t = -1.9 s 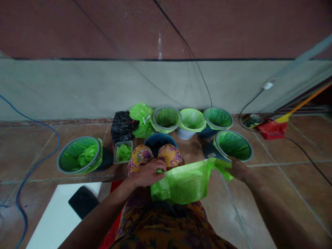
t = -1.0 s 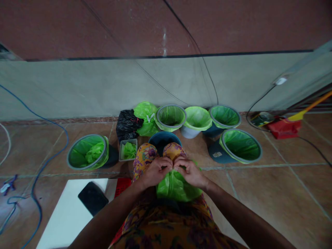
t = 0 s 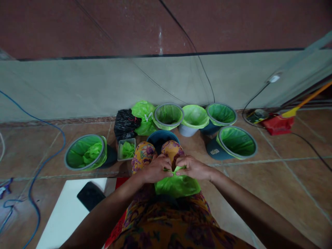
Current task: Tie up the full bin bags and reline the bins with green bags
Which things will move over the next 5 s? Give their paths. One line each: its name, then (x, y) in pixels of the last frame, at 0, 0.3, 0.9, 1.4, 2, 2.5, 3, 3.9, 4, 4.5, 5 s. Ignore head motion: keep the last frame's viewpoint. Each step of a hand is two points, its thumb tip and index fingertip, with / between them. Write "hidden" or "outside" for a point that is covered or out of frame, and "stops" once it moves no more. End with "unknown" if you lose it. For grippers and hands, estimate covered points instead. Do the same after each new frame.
green bin bag: (187, 185) (186, 185) (186, 186) (186, 185) (186, 184) (186, 186) (186, 184) (189, 187) (189, 187) (193, 194) (195, 189)
left hand: (173, 175)/(171, 177) (172, 174)/(170, 176) (172, 176)/(172, 174) (171, 176)/(170, 174) (166, 173)/(171, 173) (170, 173)/(171, 174) (170, 171)/(170, 172) (171, 179)/(170, 178) (172, 180)/(171, 177) (176, 194)/(174, 188) (174, 187)/(172, 188)
right hand: (175, 175)/(178, 177) (175, 175)/(180, 176) (175, 178)/(180, 179) (175, 173)/(174, 176) (177, 171)/(173, 174) (172, 172)/(174, 175) (173, 167)/(174, 170) (178, 177)/(182, 180) (178, 177)/(182, 180) (182, 192)/(183, 191) (185, 190)/(190, 191)

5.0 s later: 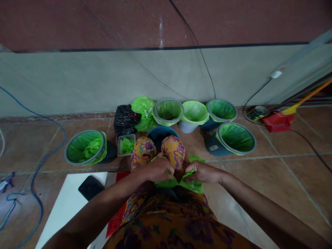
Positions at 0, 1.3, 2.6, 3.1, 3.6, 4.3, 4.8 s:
roll of green bin bags: (164, 182) (160, 180) outside (57, 232) (42, 227) stops
green bin bag: (193, 181) (195, 176) hidden hidden (175, 149) (173, 151) (156, 132)
left hand: (173, 179)/(171, 180) (169, 178)/(164, 162) outside (67, 241)/(39, 235) (103, 176)/(96, 156) (141, 130)/(141, 126) (138, 129)/(132, 129)
right hand: (183, 182)/(188, 184) (190, 173)/(194, 176) unknown

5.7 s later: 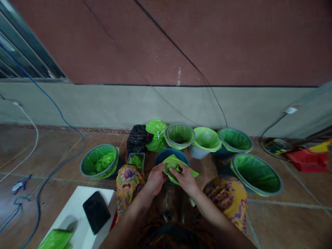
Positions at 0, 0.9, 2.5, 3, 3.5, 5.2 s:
green bin bag: (176, 168) (162, 175) (171, 154) (180, 166) (173, 181) (173, 157)
left hand: (166, 163)/(168, 165) (154, 160)/(156, 162) (146, 160)/(146, 161) (167, 166)/(162, 168) (167, 167)/(166, 169) (128, 145)/(130, 143)
right hand: (171, 168)/(172, 168) (177, 169)/(178, 169) (199, 160)/(197, 157) (167, 177)/(165, 170) (171, 170)/(171, 173) (222, 150)/(214, 143)

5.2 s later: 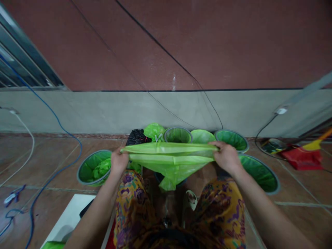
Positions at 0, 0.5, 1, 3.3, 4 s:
green bin bag: (170, 160) (174, 163) (177, 176) (172, 175) (177, 171)
left hand: (125, 151)/(127, 148) (141, 168)/(147, 165) (143, 179)/(148, 174) (162, 168)/(161, 164) (168, 161)/(170, 161)
right hand: (217, 152)/(209, 145) (207, 174)/(203, 173) (204, 181)/(197, 178) (171, 174)/(171, 174) unknown

